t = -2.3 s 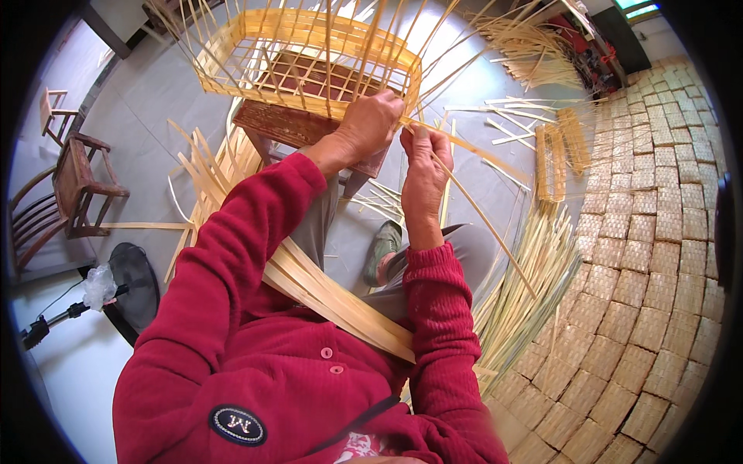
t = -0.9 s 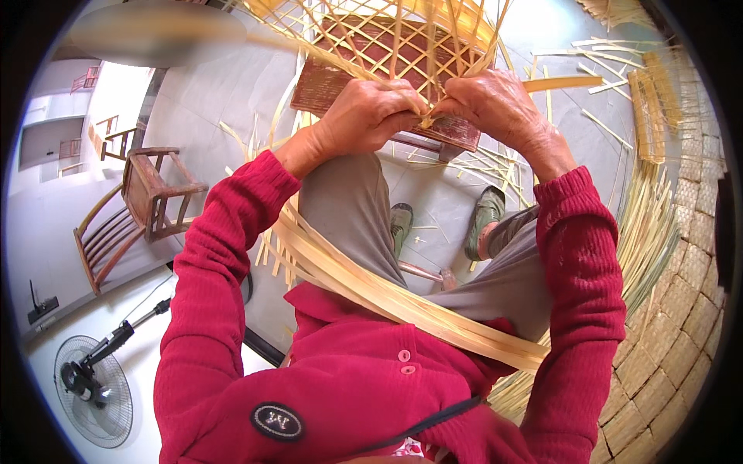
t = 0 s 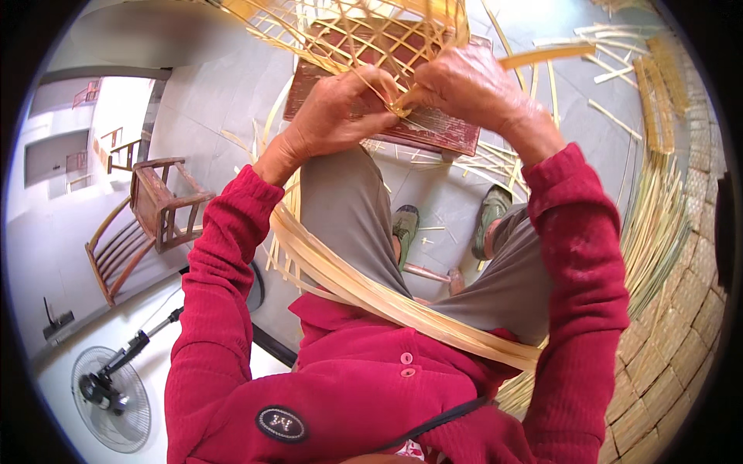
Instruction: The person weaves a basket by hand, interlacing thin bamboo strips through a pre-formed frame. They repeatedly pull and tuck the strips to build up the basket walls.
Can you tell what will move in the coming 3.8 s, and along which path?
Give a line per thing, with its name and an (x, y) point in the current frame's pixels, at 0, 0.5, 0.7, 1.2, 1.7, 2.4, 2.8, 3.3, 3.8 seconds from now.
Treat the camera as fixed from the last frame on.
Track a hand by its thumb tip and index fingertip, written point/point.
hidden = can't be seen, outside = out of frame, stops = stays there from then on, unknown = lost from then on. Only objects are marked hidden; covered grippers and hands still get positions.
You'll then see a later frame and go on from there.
partly woven bamboo basket: (366, 41) (343, 25) (338, 19) (318, 10) (323, 14) (329, 22) (335, 17) (346, 15) (347, 26)
flat bamboo weaving strip: (517, 59) (438, 68) (475, 91) (491, 132) (480, 164) (465, 31) (460, 25) (463, 53) (452, 50)
left hand: (392, 108)/(393, 86) (357, 106)/(353, 103) (361, 106)/(357, 104) (369, 106)/(365, 105) (376, 107)/(371, 104) (369, 107)/(366, 102) (371, 104)/(365, 105) (354, 106)/(348, 109) (354, 109)/(349, 110)
right hand: (418, 92)/(437, 87) (445, 81)/(437, 72) (471, 62)/(456, 55) (360, 118)/(376, 104) (434, 62)/(424, 32) (488, 51)/(467, 59) (397, 102)/(426, 33) (478, 21)/(473, 28) (476, 10)/(467, 26)

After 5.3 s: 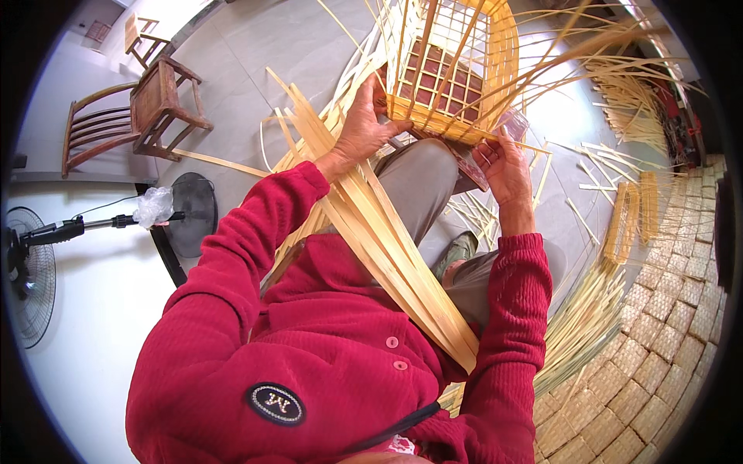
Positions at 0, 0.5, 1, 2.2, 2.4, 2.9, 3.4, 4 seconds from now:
partly woven bamboo basket: (450, 64) (465, 74) (457, 98) (470, 53) (475, 52) (471, 63) (466, 69) (458, 80)
flat bamboo weaving strip: (464, 130) (470, 132) (482, 132) (503, 146) (504, 151) (516, 134) (499, 132) (463, 125)
left hand: (416, 121)/(388, 70) (408, 85)/(397, 60) (452, 146)/(469, 141) (482, 129)/(481, 123) (485, 130)/(484, 124) (489, 122)/(487, 122) (487, 124)/(485, 117) (454, 123)/(459, 116)
right hand: (504, 130)/(493, 133) (501, 131)/(491, 135) (503, 129)/(493, 133) (491, 130)/(498, 115) (502, 123)/(504, 123) (523, 142)/(521, 142) (503, 137)/(511, 132) (470, 129)/(484, 139)

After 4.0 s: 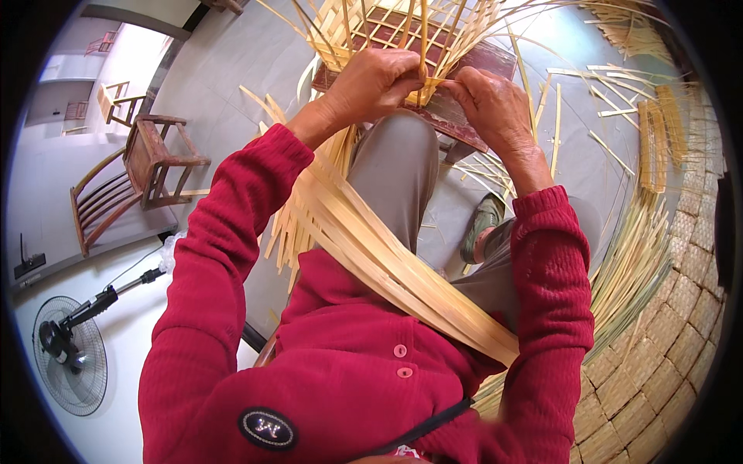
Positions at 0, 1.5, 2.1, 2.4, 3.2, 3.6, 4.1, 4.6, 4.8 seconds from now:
partly woven bamboo basket: (406, 35) (401, 16) outside outside outside stops
flat bamboo weaving strip: (432, 84) (401, 68) (416, 54) (422, 54) (427, 54) (420, 72) (423, 65) (423, 48) (421, 45)
left hand: (420, 84)/(423, 74) (384, 79)/(387, 61) (375, 64)/(374, 64) (382, 63)/(378, 64) (386, 61)/(384, 60) stops
right hand: (441, 86)/(464, 91) (413, 74)/(428, 72) (429, 89)/(422, 84) (440, 66)/(435, 55) (447, 57)/(448, 50) (422, 50)/(414, 37) (443, 50)/(435, 48) (436, 46)/(443, 44) (456, 21)/(458, 30)

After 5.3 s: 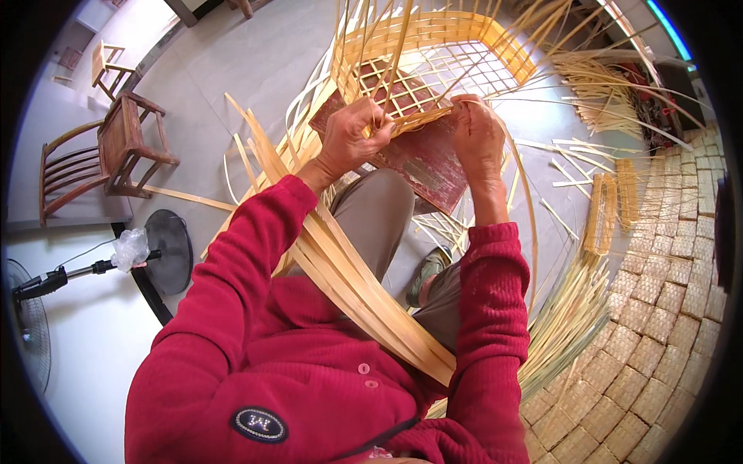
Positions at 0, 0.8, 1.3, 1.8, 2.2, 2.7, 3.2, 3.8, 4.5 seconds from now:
partly woven bamboo basket: (430, 67) (428, 108) (438, 118) (428, 103) (437, 109) (442, 127) (456, 162) stops
flat bamboo weaving strip: (420, 118) (411, 142) (422, 140) (382, 117) (398, 124) (386, 116) (394, 155) hidden hidden
long flat bamboo strip: hidden hidden hidden hidden hidden hidden (368, 244) (375, 265) (407, 276)
left hand: (389, 125)/(383, 123) (400, 140)/(408, 128) (401, 136)/(408, 126) (359, 120)/(330, 95) (373, 96)/(358, 76) (355, 106)/(351, 95) (321, 191)/(315, 186) (320, 248)/(329, 240) (370, 243)/(379, 230)
right hand: (459, 101)/(458, 102) (427, 135)/(425, 135) (427, 114)/(428, 114) (419, 125)/(425, 122) (425, 125)/(435, 130) (424, 135)/(421, 115) (425, 279)/(420, 268) (427, 310)/(422, 307) (442, 305)/(446, 304)

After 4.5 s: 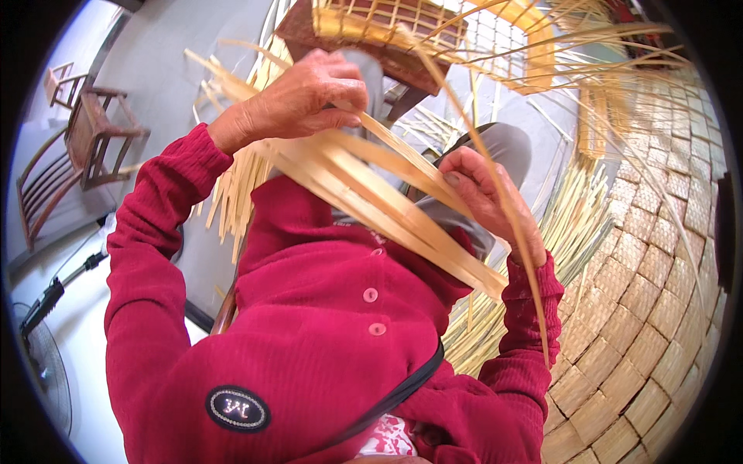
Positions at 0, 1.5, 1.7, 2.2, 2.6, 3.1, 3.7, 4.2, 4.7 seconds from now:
partly woven bamboo basket: (441, 32) (441, 32) (441, 32) (441, 32) outside outside outside outside outside
long flat bamboo strip: (401, 147) (464, 111) (480, 130) (551, 196) (611, 236) (490, 103) (459, 95) (468, 78) (453, 60)
left hand: (354, 120)/(361, 102) (428, 82)/(430, 76) (426, 96)/(430, 88) (454, 98)/(471, 51) (474, 35)/outside (464, 18)/(440, 22) (444, 45)/outside (475, 15)/(457, 24) (516, 44)/(525, 31)
right hand: (446, 175)/(450, 175) (600, 305)/(607, 306) (596, 318)/(601, 319) (582, 351)/(580, 357) (635, 226)/(633, 219) (530, 102)/(526, 91) (492, 87)/(485, 76) (493, 66)/(484, 58) (458, 54)/(453, 51)

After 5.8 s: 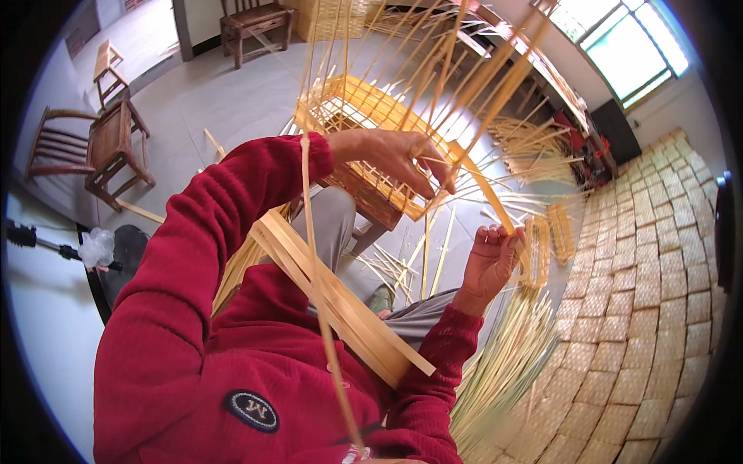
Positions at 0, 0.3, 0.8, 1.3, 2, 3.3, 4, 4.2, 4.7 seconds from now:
partly woven bamboo basket: (374, 142) (374, 142) (389, 158) (380, 164) (403, 178) (404, 166) (395, 176) (399, 175) (394, 167)
long flat bamboo strip: (488, 191) (492, 193) (463, 203) (452, 204) (440, 212) (422, 208) (413, 204) (417, 208) (413, 203)
left hand: (431, 197)/(451, 192) (430, 201)/(453, 194) (400, 142)/(408, 130) (363, 160)/(365, 153) (355, 159)/(351, 154) (374, 165)/(381, 158) (341, 170)/(345, 159) (349, 166)/(356, 156) (409, 179)/(406, 171)
right hand: (516, 239)/(519, 227) (482, 189)/(485, 177) (452, 197)/(454, 189) (445, 204)/(446, 194) (444, 219)/(446, 212) (449, 220)/(450, 215) (434, 212)/(434, 207) (436, 217)/(437, 212) (430, 210)/(429, 205)

